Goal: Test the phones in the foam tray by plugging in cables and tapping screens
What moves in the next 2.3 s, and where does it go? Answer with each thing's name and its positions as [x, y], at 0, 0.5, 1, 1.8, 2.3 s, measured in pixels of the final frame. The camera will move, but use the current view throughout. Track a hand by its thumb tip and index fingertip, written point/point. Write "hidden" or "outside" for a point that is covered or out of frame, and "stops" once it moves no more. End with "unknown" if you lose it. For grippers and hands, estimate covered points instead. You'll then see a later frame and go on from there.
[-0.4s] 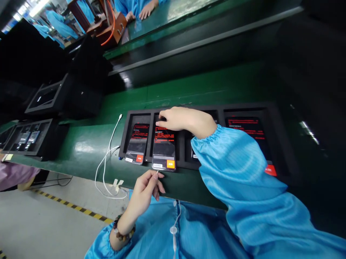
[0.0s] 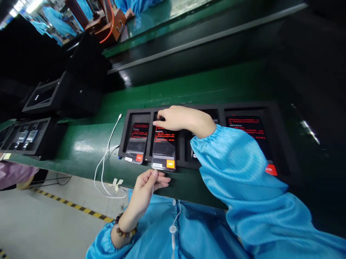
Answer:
right hand: [154, 123]/[159, 122] [154, 120]/[160, 119] [155, 137]/[154, 123] [161, 157]/[148, 123] [156, 147]/[151, 122]

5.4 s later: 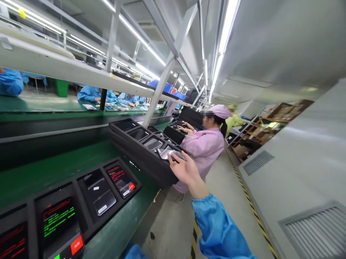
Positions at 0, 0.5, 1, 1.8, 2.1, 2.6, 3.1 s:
black phone with red button: [172, 154] [140, 165] [62, 193] outside outside outside hidden

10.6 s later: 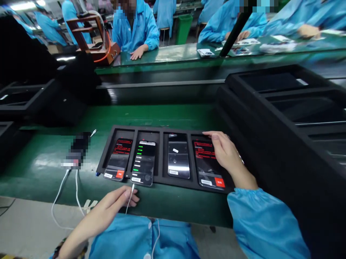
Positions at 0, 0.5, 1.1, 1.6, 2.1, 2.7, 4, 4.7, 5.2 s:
black phone with test screen: [209, 164] [208, 165] [211, 170] [212, 171] [218, 175] stops
white earphone cable: [129, 201] [133, 189] [209, 226] [208, 223] [220, 233] [215, 233] stops
left hand: [130, 192]/[136, 192] [142, 185]/[130, 205] [226, 204]/[215, 207] [221, 198]/[215, 203] [239, 206]/[224, 204] [236, 214]/[224, 206] [233, 206]/[226, 206] stops
right hand: [214, 136]/[203, 137] [211, 137]/[198, 141] [214, 138]/[201, 145] [214, 139]/[204, 147] [217, 138]/[209, 150] [207, 152]/[206, 145] [219, 154]/[209, 144] [218, 154]/[209, 143] [215, 156]/[209, 143]

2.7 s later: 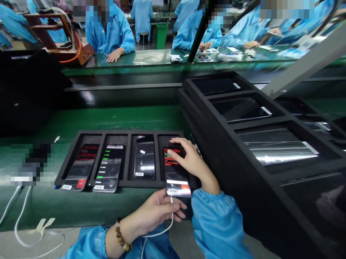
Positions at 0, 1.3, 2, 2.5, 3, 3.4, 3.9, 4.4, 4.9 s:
black phone with test screen: [81, 167] [81, 167] [81, 167] [81, 167] [81, 167] [81, 167] [81, 167] [81, 167] [88, 150]
white earphone cable: [168, 228] [168, 225] [168, 225] [169, 226] [163, 225] [166, 231] [170, 207] [66, 239] [53, 257]
blue pen: [57, 186] [57, 186] [57, 186] [57, 186] [57, 186] [57, 186] [57, 186] [44, 173] [7, 210]
left hand: [183, 207]/[180, 200] [181, 199]/[182, 199] [181, 199]/[183, 199] [180, 199]/[182, 198] [155, 206]/[157, 203] [173, 198]/[173, 207] [171, 203]/[171, 222] [59, 181]/[56, 193] [47, 183]/[50, 187]
right hand: [169, 151]/[170, 144] [176, 151]/[171, 143] [176, 152]/[172, 142] [174, 154]/[172, 142] [169, 167]/[171, 145] [168, 184]/[166, 150] [172, 168]/[170, 148] [196, 146]/[187, 140] [109, 158]/[105, 151]

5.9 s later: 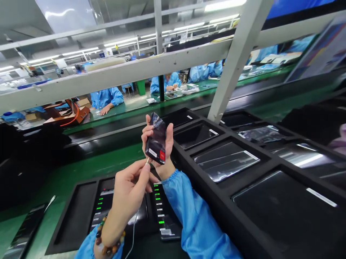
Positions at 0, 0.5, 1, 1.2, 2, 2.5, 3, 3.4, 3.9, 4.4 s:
black phone with test screen: [156, 138] [152, 136] [151, 136] [151, 138] [149, 138] [149, 139] [147, 139] [144, 139] stops
white earphone cable: [135, 223] [144, 213] [147, 213] [149, 214] [151, 215] [150, 214] [153, 213] [155, 203] [156, 202] [158, 206]
left hand: [152, 164]/[155, 163] [155, 158]/[154, 165] [158, 161]/[157, 168] [159, 162]/[156, 173] [162, 163]/[157, 176] [163, 163]/[158, 176] [164, 165]/[158, 177] [162, 169]/[155, 174] [164, 169]/[155, 175] [163, 174]/[158, 181]
right hand: [170, 120]/[149, 117] [170, 125]/[144, 117] [164, 127]/[141, 118] [164, 126]/[140, 119] [159, 128]/[137, 121] stops

